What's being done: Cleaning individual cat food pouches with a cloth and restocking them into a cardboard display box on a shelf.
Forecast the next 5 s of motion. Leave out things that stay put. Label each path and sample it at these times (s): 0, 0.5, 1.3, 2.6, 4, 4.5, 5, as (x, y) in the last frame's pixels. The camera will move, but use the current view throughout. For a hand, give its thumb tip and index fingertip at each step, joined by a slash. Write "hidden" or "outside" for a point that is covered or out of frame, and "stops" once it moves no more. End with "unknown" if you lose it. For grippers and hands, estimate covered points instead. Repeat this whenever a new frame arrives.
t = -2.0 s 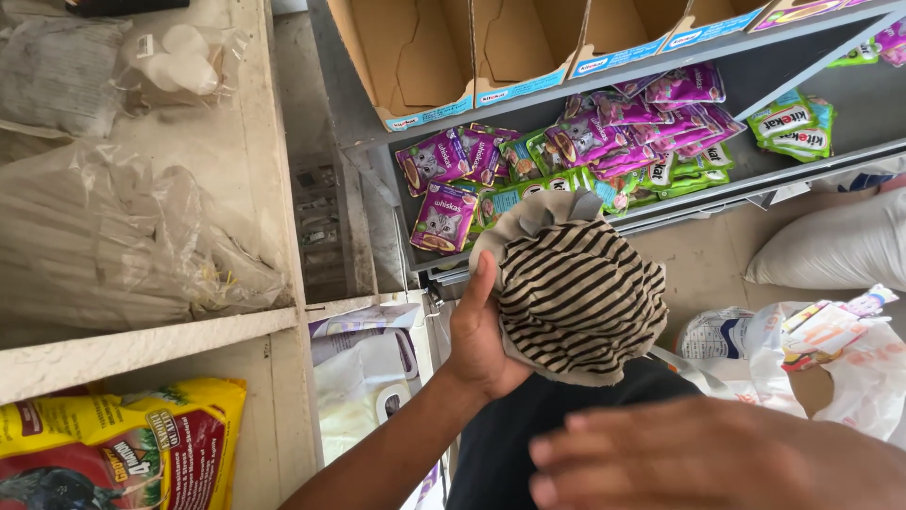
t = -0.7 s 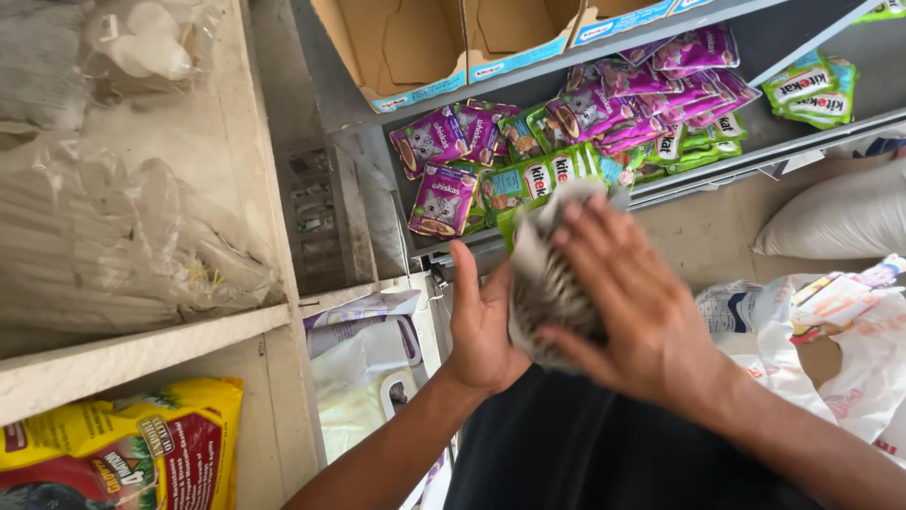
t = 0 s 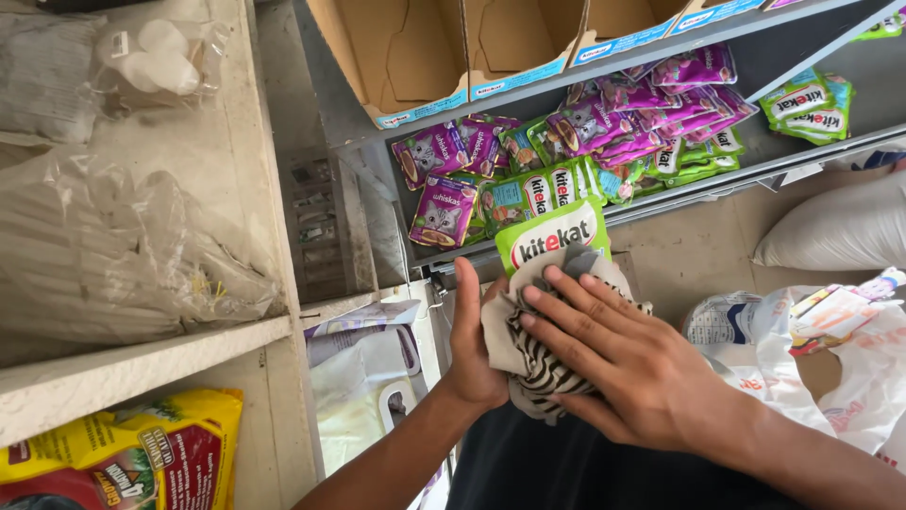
striped cloth: (549, 340) (552, 292) (549, 275) (566, 283) (551, 292) (558, 318) (579, 293)
green Kitekat pouch: (555, 258) (538, 253) (511, 244) (529, 248) hidden (561, 248) (558, 254)
left hand: (454, 269)/(551, 258) (466, 270)/(560, 253) (450, 260)/(545, 231) (468, 257)/(563, 235) (474, 255)/(556, 242) (466, 254)/(568, 244) (469, 254)/(573, 237)
right hand: (552, 399)/(527, 316) (538, 347)/(538, 262) (547, 308)/(547, 233) (560, 305)/(572, 229) (552, 337)/(533, 262) (567, 364)/(551, 282) (585, 339)/(583, 254)

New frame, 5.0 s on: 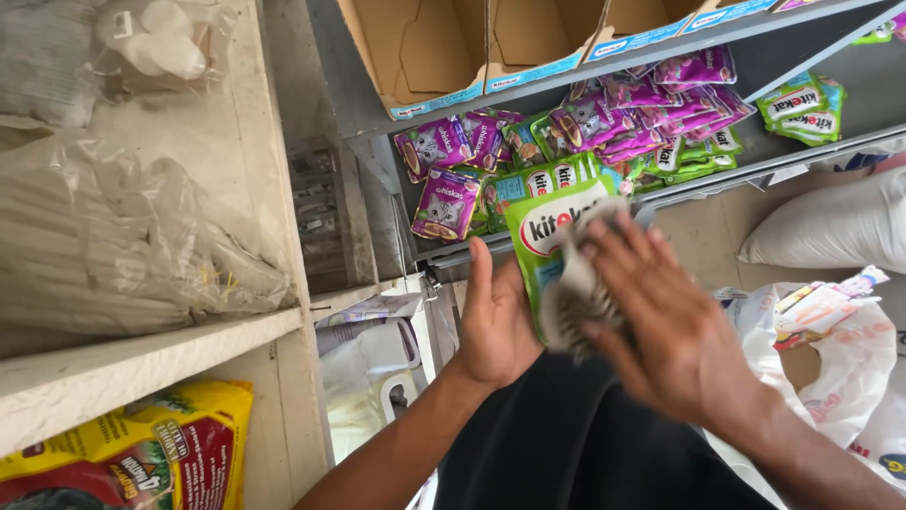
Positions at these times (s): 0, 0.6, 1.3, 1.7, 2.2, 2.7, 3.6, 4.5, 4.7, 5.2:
striped cloth: (583, 283) (569, 276) (553, 312) (578, 278) (560, 296) (557, 277) (570, 287) (568, 311) (567, 313) (580, 278)
green Kitekat pouch: (562, 244) (550, 219) (559, 231) (549, 238) (574, 223) (560, 221) (549, 233) (558, 233) (563, 234) (568, 231)
left hand: (472, 243)/(578, 226) (478, 246)/(583, 232) (461, 236)/(568, 222) (473, 240)/(580, 226) (477, 239)/(570, 230) (472, 237)/(570, 219) (456, 240)/(559, 221) (466, 241)/(572, 229) (469, 242)/(575, 233) (475, 238)/(575, 222)
right hand: (588, 330)/(589, 244) (569, 317)/(567, 241) (554, 356)/(547, 279) (582, 294)/(595, 221) (559, 355)/(533, 282) (560, 319)/(557, 249) (567, 333)/(566, 259) (574, 356)/(562, 276) (565, 371)/(555, 294) (568, 325)/(571, 252)

